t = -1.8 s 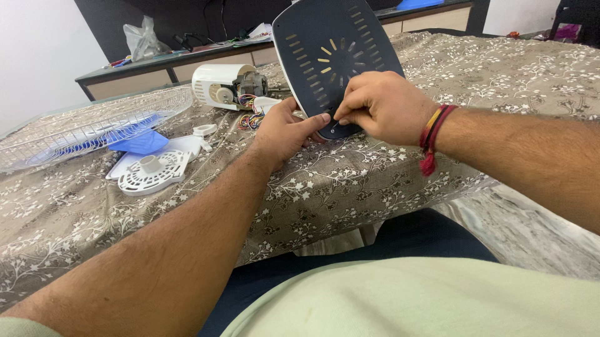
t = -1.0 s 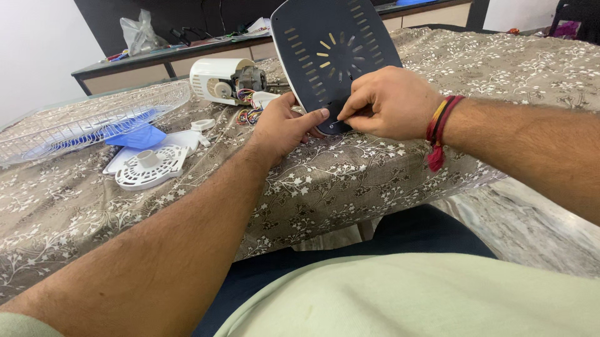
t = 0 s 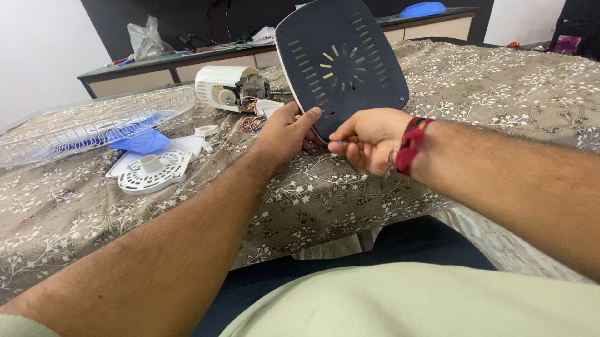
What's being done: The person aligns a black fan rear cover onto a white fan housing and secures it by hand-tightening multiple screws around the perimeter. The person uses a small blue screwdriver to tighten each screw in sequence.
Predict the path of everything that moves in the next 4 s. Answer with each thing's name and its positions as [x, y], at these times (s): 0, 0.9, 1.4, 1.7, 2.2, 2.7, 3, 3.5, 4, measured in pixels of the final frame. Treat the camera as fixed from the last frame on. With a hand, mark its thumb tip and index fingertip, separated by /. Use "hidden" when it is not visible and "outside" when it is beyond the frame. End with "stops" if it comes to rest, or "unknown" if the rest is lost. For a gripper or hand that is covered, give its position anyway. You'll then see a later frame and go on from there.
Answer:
small blue screwdriver: [339, 143] [339, 129] [336, 134] [346, 141] [337, 129] [335, 130] [335, 131] [336, 136] [342, 126]
right hand: [333, 136]/[334, 140] [350, 131]/[344, 126] [352, 134]/[344, 134] [334, 134]/[334, 135] [348, 127]/[341, 126] [343, 131]/[339, 129] [346, 132]/[342, 130] [346, 135]/[340, 136] [348, 127]/[347, 128]

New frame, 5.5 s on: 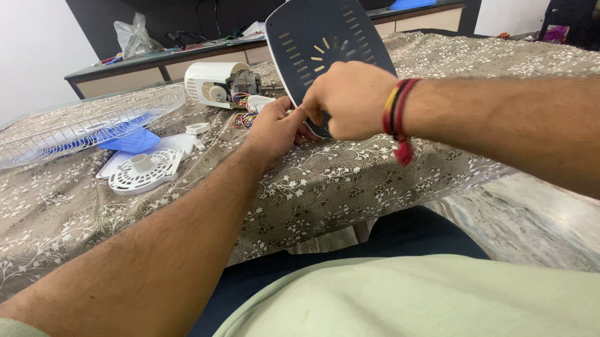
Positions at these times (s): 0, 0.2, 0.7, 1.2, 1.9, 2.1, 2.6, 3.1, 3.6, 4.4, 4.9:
small blue screwdriver: hidden hidden [351, 134] [335, 131] [335, 131] [335, 126] [337, 112] [334, 126] [332, 128] [334, 132] [339, 149]
left hand: [307, 107]/[311, 110] [308, 106]/[312, 110] [308, 103]/[311, 111] [309, 104]/[313, 111] [312, 105]/[313, 113] [311, 106]/[311, 115] [311, 106]/[311, 114] [320, 124]/[308, 108] stops
right hand: [346, 116]/[321, 124] [332, 116]/[320, 118] [355, 136]/[371, 146] [342, 129]/[342, 140] [340, 128]/[342, 129] [340, 129]/[336, 126] [348, 113]/[346, 123] [346, 128]/[344, 127] [344, 130]/[343, 132] [346, 135]/[344, 136] [335, 142]/[333, 148]

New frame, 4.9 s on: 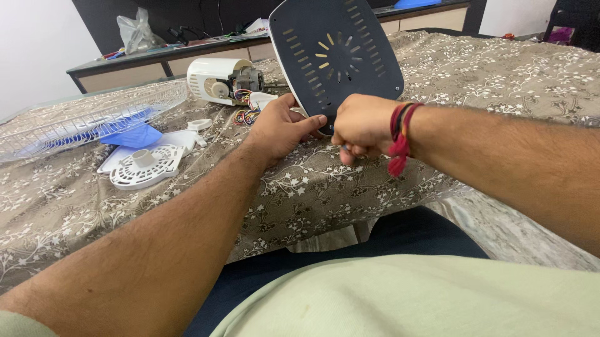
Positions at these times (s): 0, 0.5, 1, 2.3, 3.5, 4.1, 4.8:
small blue screwdriver: [342, 146] [334, 126] [338, 122] [353, 116] [347, 116] stops
right hand: [338, 138]/[335, 144] [343, 123]/[339, 127] [347, 121]/[348, 122] [367, 115]/[367, 115] [355, 120]/[359, 119] [356, 116]/[357, 117] [356, 114]/[358, 114]

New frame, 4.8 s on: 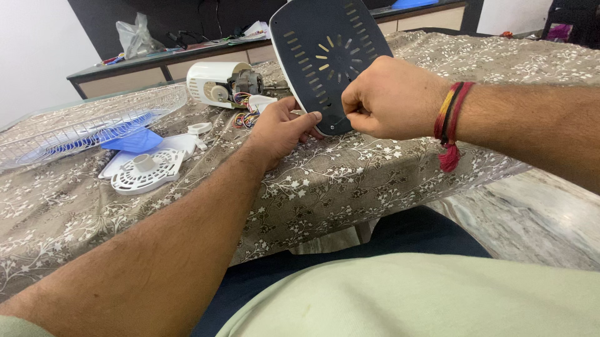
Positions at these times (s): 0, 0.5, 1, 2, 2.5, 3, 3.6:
small blue screwdriver: [344, 118] [343, 119] [338, 122] [331, 106] [345, 121] stops
right hand: [355, 118]/[357, 117] [355, 120]/[357, 120] [350, 117]/[350, 121] [354, 113]/[367, 112] [354, 127]/[371, 121] [354, 127]/[370, 124] [360, 116]/[365, 120]

